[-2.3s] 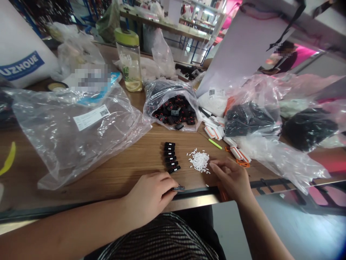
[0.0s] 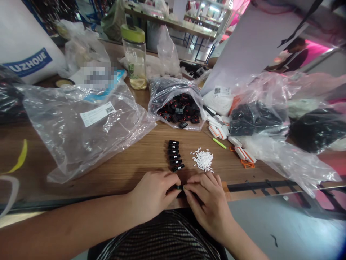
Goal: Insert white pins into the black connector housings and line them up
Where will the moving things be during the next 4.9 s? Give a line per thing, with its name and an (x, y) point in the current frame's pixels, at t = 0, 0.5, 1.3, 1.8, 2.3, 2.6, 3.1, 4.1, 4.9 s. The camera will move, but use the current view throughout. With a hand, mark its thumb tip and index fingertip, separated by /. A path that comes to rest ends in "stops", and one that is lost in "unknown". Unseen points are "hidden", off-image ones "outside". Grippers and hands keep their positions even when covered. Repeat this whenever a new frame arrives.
black connector housing: (178, 188) (179, 187) (182, 188) (182, 188) (182, 188) (182, 188) (182, 188) (179, 188) (182, 179)
small white pin: hidden hidden hidden (216, 171) (214, 170) (213, 172) (210, 176) (182, 188) hidden
right hand: (189, 190)/(184, 190) (191, 193)/(183, 188) (212, 173)/(213, 175) (220, 171)/(217, 170) (218, 171)/(216, 171) (217, 171)/(216, 173) (212, 178)/(212, 181) (188, 192)/(181, 188) (187, 181)/(185, 181)

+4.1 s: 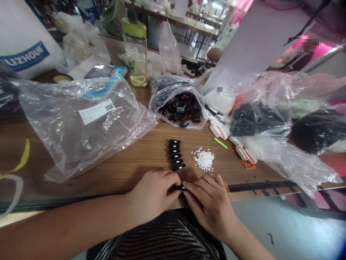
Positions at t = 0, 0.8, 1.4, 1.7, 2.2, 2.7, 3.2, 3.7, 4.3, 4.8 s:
black connector housing: (180, 188) (184, 179) (182, 174) stops
black connector housing: (184, 124) (184, 124) (184, 124) (184, 124) (185, 124) (193, 144) (189, 195) (186, 191) (184, 190) (181, 191)
left hand: (177, 189)/(178, 190) (181, 190)/(179, 186) (184, 191)/(179, 194) (184, 191)/(180, 194) (182, 186)/(176, 191) (180, 181)/(185, 173) (185, 199)/(188, 196) (182, 193)/(186, 192) (180, 192)/(182, 190) (176, 194)/(180, 190)
right hand: (189, 192)/(182, 188) (188, 181)/(186, 181) (216, 169)/(213, 167) (215, 168)/(213, 171) (189, 127)/(181, 122) (193, 149)/(189, 150) (184, 202)/(186, 207) (214, 185)/(210, 187) (217, 186)/(212, 184) (214, 186)/(212, 187)

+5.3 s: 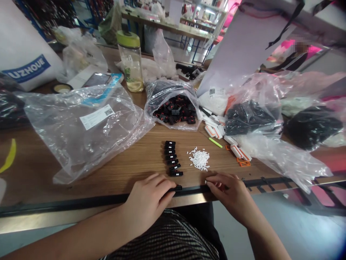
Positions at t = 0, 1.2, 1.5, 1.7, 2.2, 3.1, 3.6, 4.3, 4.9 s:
small white pin: (206, 182) (176, 188) stops
small white pin: hidden hidden hidden hidden hidden hidden (206, 166) (209, 170) (193, 181)
right hand: (209, 182)/(206, 186) (181, 188)/(180, 193) (181, 188)/(177, 194) (182, 189)/(176, 191) (208, 172)/(205, 173) (209, 170)/(208, 174) (209, 169)/(209, 171) (213, 170)/(210, 171) (197, 179)/(197, 183)

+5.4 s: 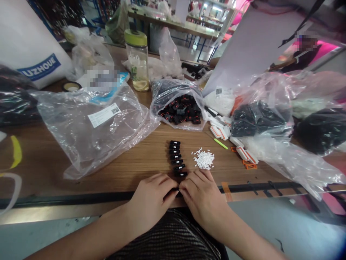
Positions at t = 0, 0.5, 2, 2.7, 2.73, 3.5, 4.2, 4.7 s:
empty clear plastic bag with label: (99, 126) (99, 126) (99, 120) (96, 127) (94, 129) (83, 154) (97, 146) (100, 141)
left hand: (174, 192)/(176, 192) (175, 189)/(177, 189) (121, 156)/(125, 143) (113, 161)/(113, 167) (114, 163)/(113, 169) (129, 162)/(128, 166) (98, 106)/(88, 105) (109, 103)/(102, 102)
right hand: (183, 187)/(183, 194) (185, 193)/(178, 189) (185, 190)/(182, 187) stops

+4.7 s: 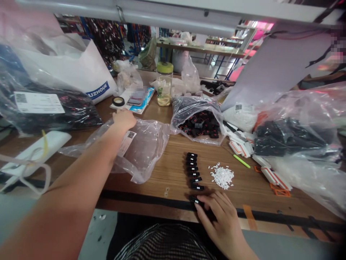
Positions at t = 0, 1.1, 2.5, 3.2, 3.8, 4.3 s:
black connector housing: hidden hidden (193, 152) (176, 164) (177, 167) (177, 168)
empty clear plastic bag with label: (128, 147) (123, 134) stops
left hand: (139, 116)/(134, 115) (139, 157)/(148, 151) (189, 165)/(194, 152) (176, 166)/(178, 164) (176, 169)/(178, 168) (175, 170)/(177, 168)
right hand: (200, 206)/(198, 201) (202, 203)/(199, 197) (195, 155)/(184, 145) (221, 164)/(219, 166) (227, 162)/(224, 164) (220, 163)/(220, 167)

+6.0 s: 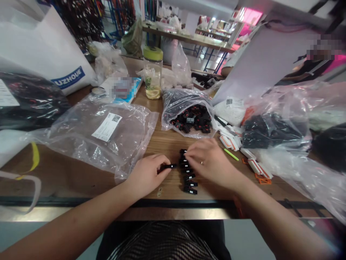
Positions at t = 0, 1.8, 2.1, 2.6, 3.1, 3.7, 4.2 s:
black connector housing: (170, 166) (170, 167) (170, 167) (167, 167) (166, 167) (170, 153) (174, 150)
small white pin: hidden (210, 160) (177, 166) hidden hidden hidden hidden
left hand: (168, 169)/(168, 167) (168, 169)/(168, 167) (167, 170)/(168, 167) (166, 169)/(166, 169) (166, 170)/(167, 169) (165, 156)/(169, 153) (168, 153)/(172, 148)
right hand: (190, 156)/(187, 161) (213, 158)/(213, 162) (182, 166)/(183, 170) (174, 166)/(173, 169) (173, 168)/(175, 172) (191, 133)/(190, 133) (187, 133)/(188, 130)

